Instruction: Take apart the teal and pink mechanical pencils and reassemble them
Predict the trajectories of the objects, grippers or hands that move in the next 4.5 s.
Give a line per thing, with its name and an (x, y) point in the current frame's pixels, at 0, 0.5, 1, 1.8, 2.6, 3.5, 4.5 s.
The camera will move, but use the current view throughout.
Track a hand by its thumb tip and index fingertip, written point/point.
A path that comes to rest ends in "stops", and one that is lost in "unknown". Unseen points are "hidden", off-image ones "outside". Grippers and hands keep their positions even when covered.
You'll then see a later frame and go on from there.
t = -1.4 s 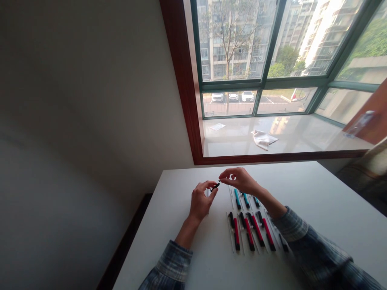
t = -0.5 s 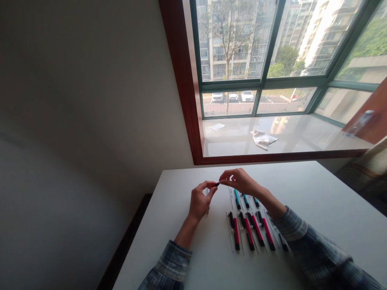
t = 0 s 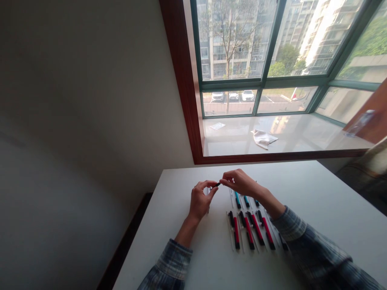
black pen grip section: (216, 185) (217, 185) (216, 186) (217, 186) (215, 185) (205, 177) (212, 176)
teal pen barrel: (238, 199) (238, 199) (238, 199) (238, 199) (238, 199) (238, 199) (216, 186)
left hand: (218, 187)/(218, 184) (218, 188)/(219, 184) (219, 188)/(219, 185) (218, 188)/(219, 184) (217, 187)/(218, 184) (208, 178)/(206, 178) (215, 181)/(216, 179)
right hand: (220, 183)/(223, 185) (220, 181)/(222, 184) (220, 183)/(223, 185) (220, 183)/(224, 187) (220, 185)/(224, 188) (238, 208)/(227, 184) (220, 198)/(206, 172)

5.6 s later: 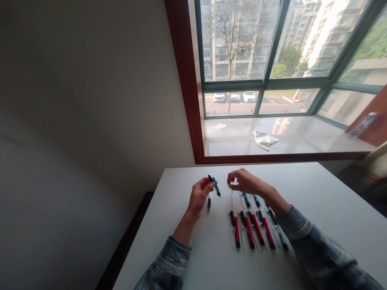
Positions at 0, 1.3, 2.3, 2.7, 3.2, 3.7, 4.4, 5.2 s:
black pen grip section: (210, 179) (219, 182) (217, 181) (215, 181) (219, 183) stops
thin pen refill: (232, 200) (232, 200) (225, 197) (226, 195) (228, 171) (223, 178) stops
left hand: (216, 182)/(217, 181) (223, 187)/(223, 184) (221, 185)/(220, 182) (219, 184)/(217, 181) (222, 187)/(221, 183) stops
right hand: (231, 187)/(230, 187) (221, 183)/(219, 181) (236, 194)/(233, 196) (233, 198)/(233, 197) (226, 176)/(226, 175) (228, 180)/(226, 179) (229, 182)/(228, 181) (229, 173)/(229, 166)

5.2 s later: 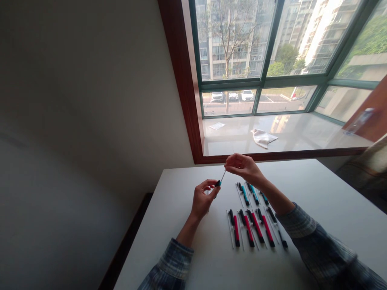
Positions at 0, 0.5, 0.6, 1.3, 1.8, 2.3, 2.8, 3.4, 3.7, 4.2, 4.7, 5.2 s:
black pen grip section: (217, 184) (217, 184) (217, 184) (229, 157) (231, 168) (230, 170) (229, 175) (225, 179) (225, 179) (224, 180) stops
teal pen barrel: (218, 186) (217, 186) (218, 186) (215, 184) (208, 185) (209, 185) stops
left hand: (221, 186)/(220, 184) (221, 186)/(220, 184) (221, 186)/(220, 184) (217, 184)/(216, 180) (211, 183)/(213, 180) (213, 183)/(215, 181) (215, 184)/(217, 182) stops
right hand: (226, 170)/(227, 164) (227, 169)/(226, 163) (226, 171)/(225, 165) (231, 159)/(229, 155) (228, 171)/(226, 167) (228, 174)/(224, 171) (226, 179)/(224, 177) (223, 182)/(223, 177) (228, 180)/(225, 179) (224, 177)/(227, 180) (225, 179)/(227, 179) (225, 180)/(226, 180)

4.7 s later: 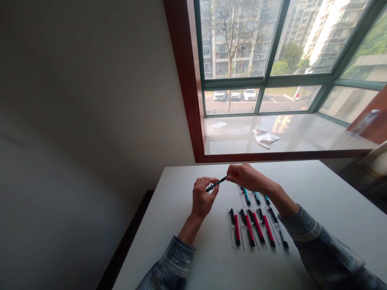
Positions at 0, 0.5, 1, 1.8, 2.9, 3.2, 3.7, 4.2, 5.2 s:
black pen grip section: (224, 179) (223, 179) (222, 180) (224, 179) (223, 173) (226, 169) (214, 190) (203, 204) (208, 199)
teal pen barrel: (213, 186) (212, 185) (213, 186) (213, 185) (212, 176) (213, 168) (208, 180) (204, 189) (211, 186)
left hand: (218, 185)/(220, 182) (218, 184)/(220, 182) (218, 185)/(220, 182) (218, 185)/(220, 183) (197, 173)/(201, 168) (194, 173)/(197, 172) (207, 178)/(205, 172) (203, 185)/(202, 183) (209, 182)/(208, 182)
right hand: (226, 179)/(228, 178) (226, 180)/(227, 179) (225, 180)/(227, 180) (224, 181)/(227, 180) (221, 175)/(225, 177) (222, 172)/(228, 174) (213, 194)/(218, 201) (283, 169)/(280, 169) (252, 191)/(245, 174)

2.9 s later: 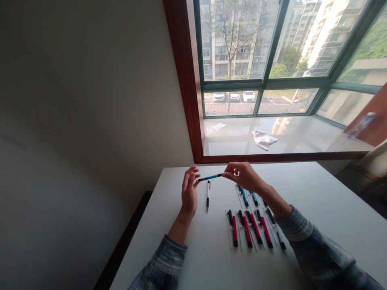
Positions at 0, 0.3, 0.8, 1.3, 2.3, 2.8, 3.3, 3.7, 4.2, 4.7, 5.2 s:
black pen grip section: (222, 175) (224, 171) (213, 191) (201, 206) (206, 200) (207, 197) hidden hidden hidden hidden hidden
teal pen barrel: (210, 177) (212, 169) (207, 181) (203, 191) (209, 188) (210, 188) (210, 189) (210, 189) (203, 187) (197, 189) (197, 190)
white pen with black grip: (208, 196) (208, 196) (208, 196) (208, 196) (208, 196) (208, 196) (211, 188) (210, 187) (204, 186) (199, 186) (200, 188)
black pen grip section: (239, 188) (239, 188) (239, 188) (239, 188) (239, 188) (241, 184) (248, 181) stops
left hand: (197, 175)/(200, 170) (193, 174)/(196, 174) (206, 179)/(204, 174) (202, 187)/(201, 185) (208, 183)/(207, 183) (207, 197)/(207, 191) (212, 193)/(211, 187) (209, 192)/(211, 189) (203, 192)/(204, 189) (201, 191)/(201, 188) (199, 193)/(200, 188)
right hand: (220, 177)/(224, 178) (220, 173)/(227, 176) (212, 196)/(217, 202) (281, 171)/(278, 171) (251, 192)/(244, 176) (248, 192)/(239, 178) (252, 184)/(248, 175) stops

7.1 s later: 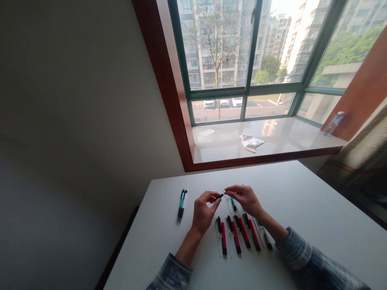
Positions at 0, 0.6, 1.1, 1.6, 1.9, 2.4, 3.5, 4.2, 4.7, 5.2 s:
black pen grip section: (220, 197) (221, 198) (221, 198) (222, 199) (222, 199) (210, 191) (214, 191) (212, 191) (218, 197) (219, 198)
teal pen barrel: (233, 204) (233, 204) (233, 204) (233, 204) (233, 204) (233, 204) (218, 204) (215, 201) (219, 196) (220, 197)
left hand: (222, 199)/(222, 196) (224, 200)/(224, 198) (224, 200)/(225, 199) (224, 201)/(226, 199) (225, 200)/(224, 197) (210, 191)/(207, 185) (219, 197)/(219, 192) (218, 195)/(217, 191) (223, 199)/(222, 194) (223, 200)/(223, 196)
right hand: (226, 193)/(224, 191) (227, 192)/(227, 198) (227, 197)/(228, 198) (228, 195)/(232, 202) (227, 193)/(232, 203) (234, 200)/(228, 189) (223, 217)/(214, 191) (229, 195)/(228, 195) (229, 190)/(224, 188) (226, 196)/(222, 190)

